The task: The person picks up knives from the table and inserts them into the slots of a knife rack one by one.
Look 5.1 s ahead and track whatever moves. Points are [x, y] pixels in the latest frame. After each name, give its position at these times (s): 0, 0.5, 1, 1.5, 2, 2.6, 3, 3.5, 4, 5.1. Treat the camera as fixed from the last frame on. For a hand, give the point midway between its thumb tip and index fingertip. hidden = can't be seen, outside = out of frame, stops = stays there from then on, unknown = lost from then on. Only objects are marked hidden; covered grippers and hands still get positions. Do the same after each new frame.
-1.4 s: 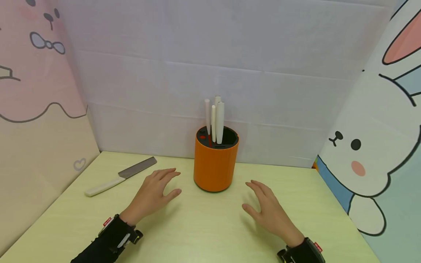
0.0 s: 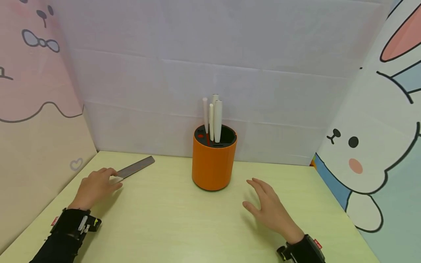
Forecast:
white-handled knife with rectangular blade: [121, 175] [121, 175] [121, 175] [126, 176] [133, 183] [156, 195] [158, 199] [168, 204] [190, 206] [225, 211]
left hand: [119, 180] [110, 184] [109, 186] [114, 187] [119, 194] [139, 203] [142, 208] [153, 211] [174, 212] [210, 214]

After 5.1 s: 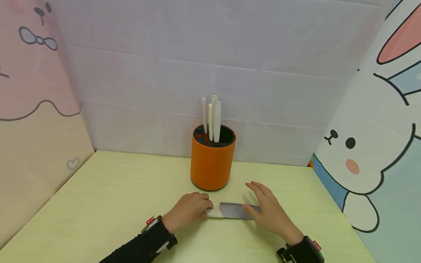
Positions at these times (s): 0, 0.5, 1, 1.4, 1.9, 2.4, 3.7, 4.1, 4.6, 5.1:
white-handled knife with rectangular blade: [224, 211] [226, 212] [226, 212] [226, 212] [226, 212] [225, 212] [230, 192] [231, 183] [222, 185] [220, 185]
left hand: [208, 214] [212, 215] [209, 204] [200, 188] [193, 176] [191, 175] [189, 173] [190, 174] [191, 175] [194, 176]
right hand: [244, 195] [244, 195] [242, 196] [231, 200] [210, 207] [207, 215] [219, 185] [225, 171] stops

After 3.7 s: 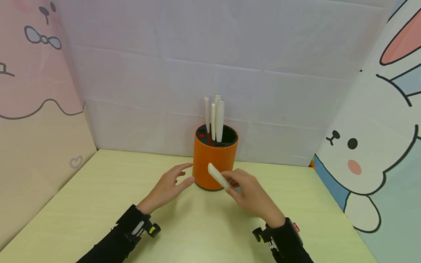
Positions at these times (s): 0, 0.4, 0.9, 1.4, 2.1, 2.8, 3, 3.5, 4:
white-handled knife with rectangular blade: [232, 191] [234, 182] [226, 184] [224, 185] [223, 186] [222, 185] [222, 184] [222, 174] hidden
left hand: [192, 172] [193, 173] [193, 174] [196, 175] [219, 155] [232, 152] [232, 153] [231, 140] unknown
right hand: [222, 184] [228, 170] [227, 170] [226, 170] [226, 170] [225, 170] [225, 170] [228, 167] unknown

